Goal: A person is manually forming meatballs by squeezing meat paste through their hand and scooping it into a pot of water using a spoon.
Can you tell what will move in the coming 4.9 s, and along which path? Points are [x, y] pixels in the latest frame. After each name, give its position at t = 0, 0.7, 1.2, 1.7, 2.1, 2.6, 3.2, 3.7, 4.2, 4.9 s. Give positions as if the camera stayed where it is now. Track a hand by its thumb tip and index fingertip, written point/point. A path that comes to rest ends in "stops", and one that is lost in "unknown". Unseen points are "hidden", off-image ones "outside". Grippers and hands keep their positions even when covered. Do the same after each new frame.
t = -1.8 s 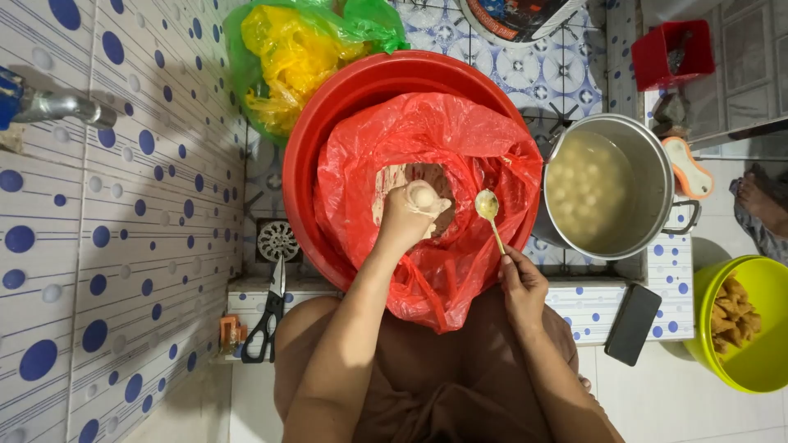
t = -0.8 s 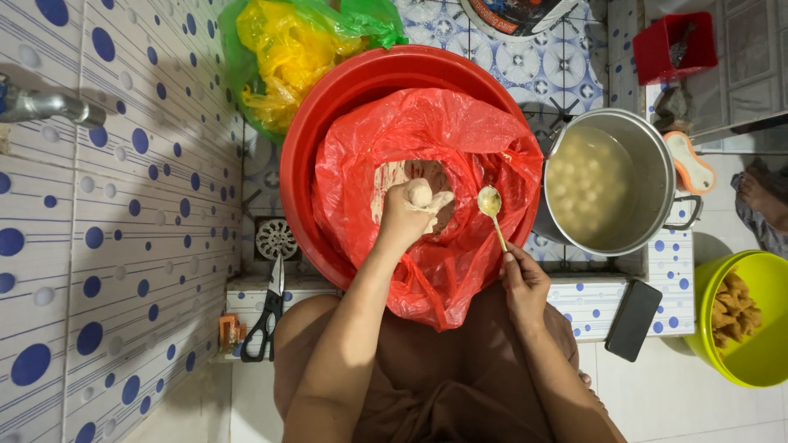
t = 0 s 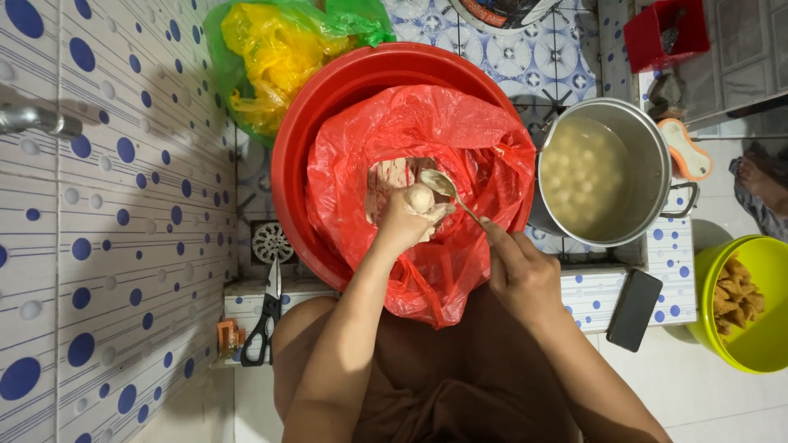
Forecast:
metal spoon: [458, 201] [449, 218] [602, 219] [620, 210] [468, 241] [463, 230] [492, 227] [494, 217] stops
handful of meat paste: [425, 206] [408, 205] [413, 199] [414, 191] [421, 200] [434, 201] [395, 191] [408, 190] [407, 190] [407, 197]
pale meatball: [421, 197] [430, 201] [593, 200] hidden hidden hidden hidden hidden hidden hidden
left hand: [449, 208]/[435, 207] [431, 203]/[429, 199] [430, 199]/[421, 204] [433, 195]/[424, 201] [437, 190]/[422, 182] [457, 196]/[455, 203] [423, 189]/[406, 185] [430, 182]/[420, 179] [453, 197]/[428, 195] [441, 200]/[425, 201]
right hand: [499, 237]/[480, 224] [481, 247]/[472, 238] [614, 253]/[611, 242] [627, 246]/[624, 233] [496, 270]/[491, 263] [496, 250]/[485, 243] [511, 263]/[506, 248] [509, 252]/[504, 238] stops

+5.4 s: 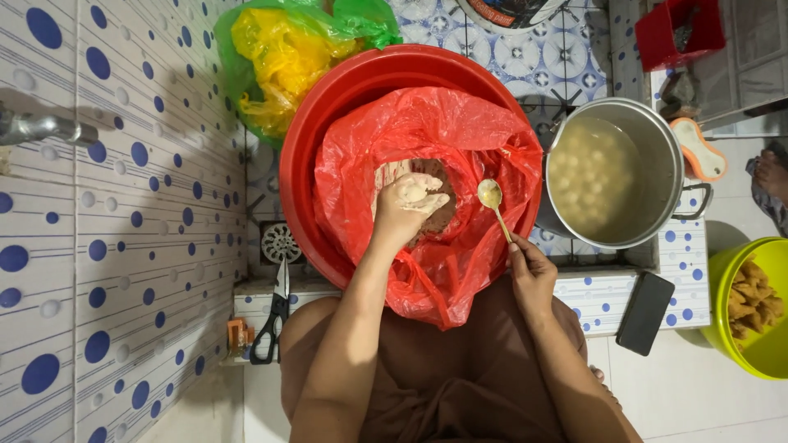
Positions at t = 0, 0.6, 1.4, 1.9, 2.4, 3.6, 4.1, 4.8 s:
metal spoon: [497, 213] [498, 213] [500, 214] [466, 199] [443, 196] [600, 151] [597, 147] [452, 236]
pale meatball: [415, 191] hidden hidden [421, 195] [415, 192] [591, 139] hidden hidden
left hand: [445, 201]/[432, 184] [447, 190]/[435, 182] [444, 186]/[438, 190] [449, 209]/[430, 192] [439, 202]/[429, 192] [428, 202]/[422, 205] [438, 188]/[422, 196] [412, 178]/[403, 178]
right hand: [512, 246]/[508, 233] [512, 247]/[510, 234] [514, 248]/[511, 235] [498, 238]/[486, 223] [479, 235]/[464, 219] [607, 183]/[606, 174] [606, 186]/[602, 176] [475, 269]/[464, 256]

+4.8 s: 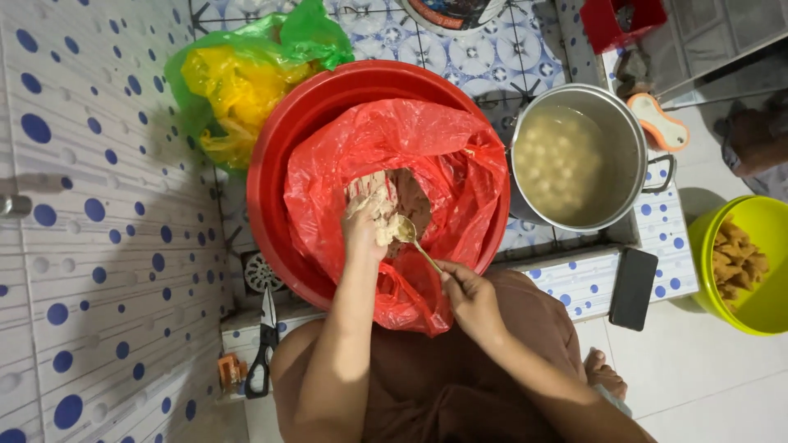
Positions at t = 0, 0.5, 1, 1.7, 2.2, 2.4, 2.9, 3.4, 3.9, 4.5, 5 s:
metal spoon: [420, 247] [411, 249] [402, 256] [431, 226] [482, 201] [481, 200] [475, 199] stops
handful of meat paste: [380, 219] [376, 211] [383, 210] [381, 211] [390, 214] stops
left hand: [375, 196]/[366, 197] [383, 197]/[373, 191] [353, 186]/[377, 189] [367, 185]/[380, 192] [416, 218]/[402, 214] [434, 207]/[411, 215] [426, 217]/[411, 204] [407, 201]/[408, 204] [423, 214]/[405, 219] [423, 218]/[410, 206] [416, 200]/[412, 201]
right hand: [447, 277]/[435, 265] [441, 288]/[426, 270] [454, 294]/[430, 280] [472, 263]/[455, 249] [498, 239]/[494, 224] [497, 237]/[494, 223] [492, 235]/[490, 222] [489, 234]/[486, 221] [488, 234]/[486, 221] [487, 229]/[484, 217] [489, 228]/[485, 216]

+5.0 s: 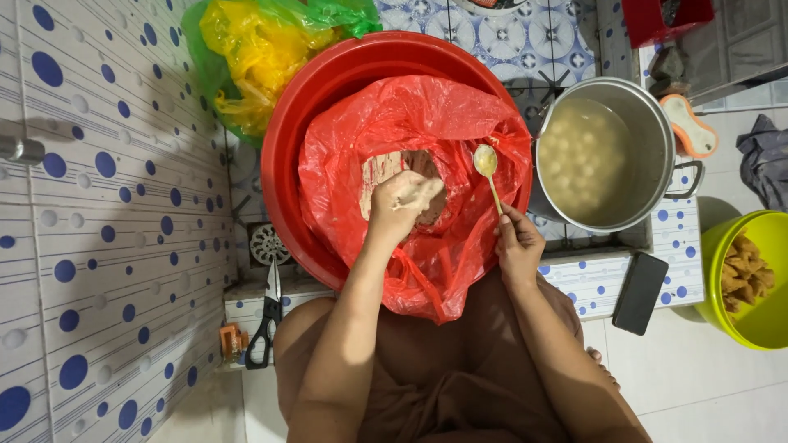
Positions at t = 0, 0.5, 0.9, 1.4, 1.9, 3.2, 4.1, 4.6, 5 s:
metal spoon: [491, 181] [492, 182] [488, 186] [445, 198] [434, 208] [616, 119] [443, 232] [443, 224] [497, 222]
handful of meat paste: [412, 193] [410, 197] [413, 193] [414, 207] [401, 206] [405, 194] [399, 196] [406, 211] [396, 189]
pale meatball: [409, 191] [407, 193] [409, 192] [411, 197] [410, 196] [605, 101] hidden hidden hidden
left hand: [437, 182]/[431, 182] [438, 197]/[421, 201] [443, 199]/[429, 180] [436, 206]/[426, 204] [417, 205]/[413, 199] [424, 192]/[413, 198] [422, 190]/[407, 176] [416, 171]/[427, 201] [421, 193]/[409, 193]
right hand: [506, 217]/[503, 204] [506, 218]/[504, 206] [509, 231]/[507, 214] [487, 236]/[469, 222] [471, 242]/[458, 230] [616, 153]/[616, 142] [479, 265]/[468, 254] [487, 256]/[472, 246] [525, 270]/[517, 251]

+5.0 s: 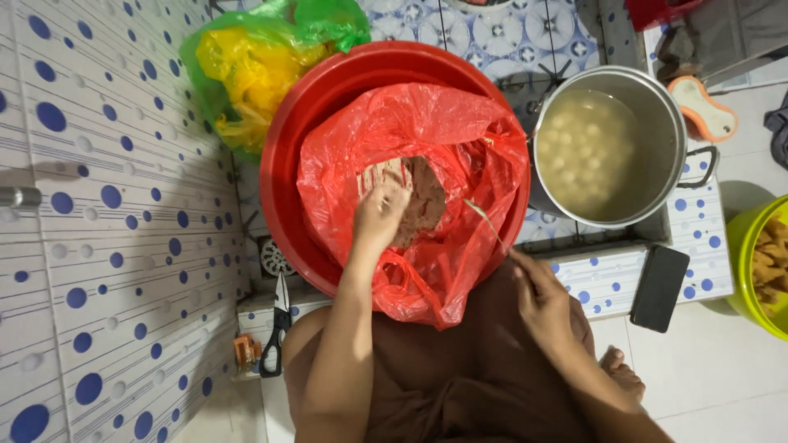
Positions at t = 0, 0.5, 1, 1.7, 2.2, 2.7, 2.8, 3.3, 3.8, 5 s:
metal spoon: [489, 224] [507, 224] stops
handful of meat paste: [389, 197] [399, 210] [403, 216] [406, 217] [402, 217] [380, 195] [376, 191] [396, 191] [396, 197] [399, 199]
left hand: [413, 199]/[402, 200] [424, 211]/[411, 209] [436, 230]/[426, 225] [427, 215]/[434, 219] [410, 214]/[395, 190] [388, 185]/[377, 164] [390, 183]/[375, 172] [384, 165]/[390, 199] [421, 187]/[405, 184] [418, 178]/[413, 181]

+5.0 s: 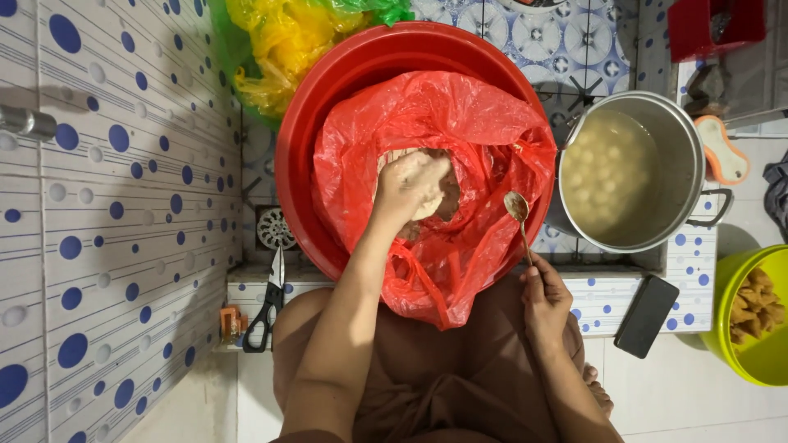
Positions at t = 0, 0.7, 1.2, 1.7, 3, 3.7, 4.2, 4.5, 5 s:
metal spoon: [522, 225] [522, 225] [521, 227] [528, 228] [459, 204] [633, 150] [551, 172] [463, 228] [492, 209]
handful of meat paste: [422, 187] [421, 187] [420, 186] [420, 181] [407, 174] [421, 178] [433, 204] [433, 193] [420, 170]
pale meatball: hidden hidden [418, 173] [417, 169] [441, 185] [622, 136] hidden hidden hidden
left hand: [446, 169]/[440, 171] [437, 161]/[430, 181] [449, 184]/[432, 186] [453, 184]/[437, 166] [438, 187]/[433, 186] [445, 184]/[430, 188] [452, 163]/[428, 157] [417, 137]/[415, 139] [434, 157]/[434, 154]
right hand: [534, 267]/[532, 252] [535, 267]/[533, 252] [534, 269]/[531, 252] [542, 270]/[539, 255] [494, 238]/[486, 227] [640, 179]/[637, 170] [576, 220]/[562, 224] [494, 257]/[484, 247] [530, 251]/[519, 236]

